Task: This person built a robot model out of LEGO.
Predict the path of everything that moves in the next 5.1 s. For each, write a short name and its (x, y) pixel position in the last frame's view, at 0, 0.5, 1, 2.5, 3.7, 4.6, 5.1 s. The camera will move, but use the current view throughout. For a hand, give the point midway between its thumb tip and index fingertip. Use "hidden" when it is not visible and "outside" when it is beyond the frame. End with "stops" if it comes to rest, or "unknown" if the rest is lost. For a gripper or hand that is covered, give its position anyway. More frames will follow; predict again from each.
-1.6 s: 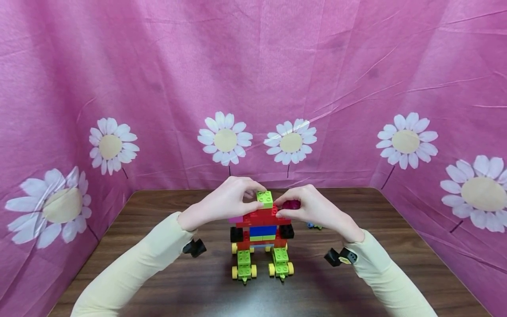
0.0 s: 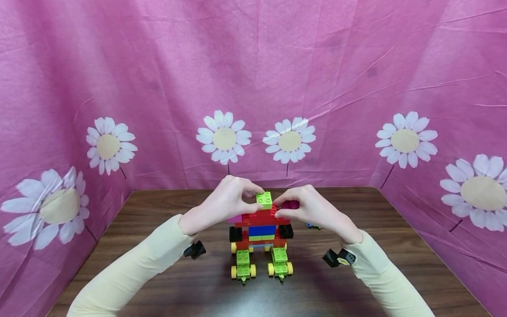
left hand: (269, 203) (268, 203) (265, 201) (271, 204) (257, 207) (243, 216) (242, 217)
right hand: (279, 214) (278, 214) (274, 211) (278, 214) (279, 213) (291, 198) (314, 185)

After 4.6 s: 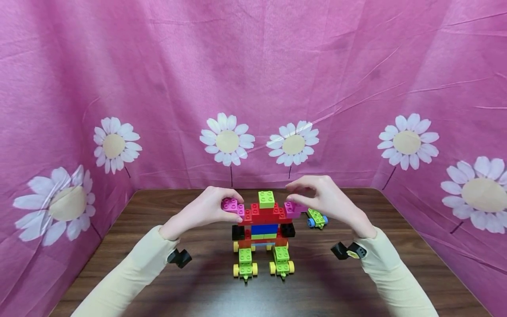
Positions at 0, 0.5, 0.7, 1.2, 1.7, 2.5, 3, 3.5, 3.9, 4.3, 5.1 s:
green LEGO car base with blue wheels: (316, 217) (316, 217) (316, 217) (315, 215) (316, 214) (316, 201) (309, 182) (291, 170) (276, 176) (263, 184) (259, 192)
right hand: (294, 197) (316, 185) (319, 195) (320, 214) (321, 213) (323, 201) (316, 182) (302, 172) (286, 178) (276, 187) (268, 194)

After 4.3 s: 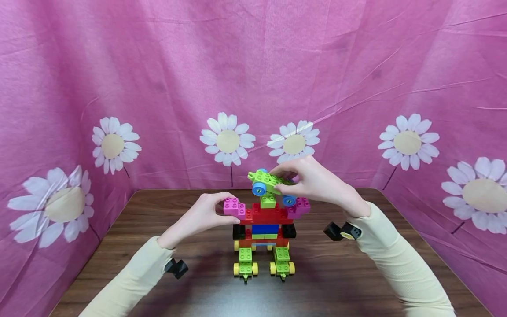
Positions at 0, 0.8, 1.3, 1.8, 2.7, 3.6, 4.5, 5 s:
green LEGO car base with blue wheels: (273, 185) (267, 192) stops
right hand: (277, 187) (269, 194) stops

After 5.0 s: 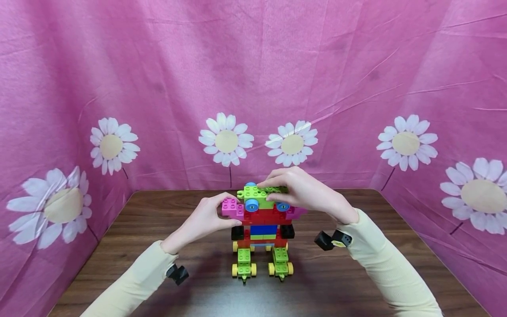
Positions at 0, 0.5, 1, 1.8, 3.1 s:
multicolored LEGO robot model: (263, 232) (263, 232) (263, 231) (261, 221) (261, 203)
green LEGO car base with blue wheels: (265, 195) (265, 194) (267, 194) (264, 185) (263, 168)
lime green square LEGO brick: (266, 206) (266, 206) (267, 205) (264, 196) (263, 177)
left hand: (244, 216) (244, 215) (243, 214) (242, 205) (242, 188)
right hand: (267, 198) (267, 197) (269, 196) (268, 186) (266, 168)

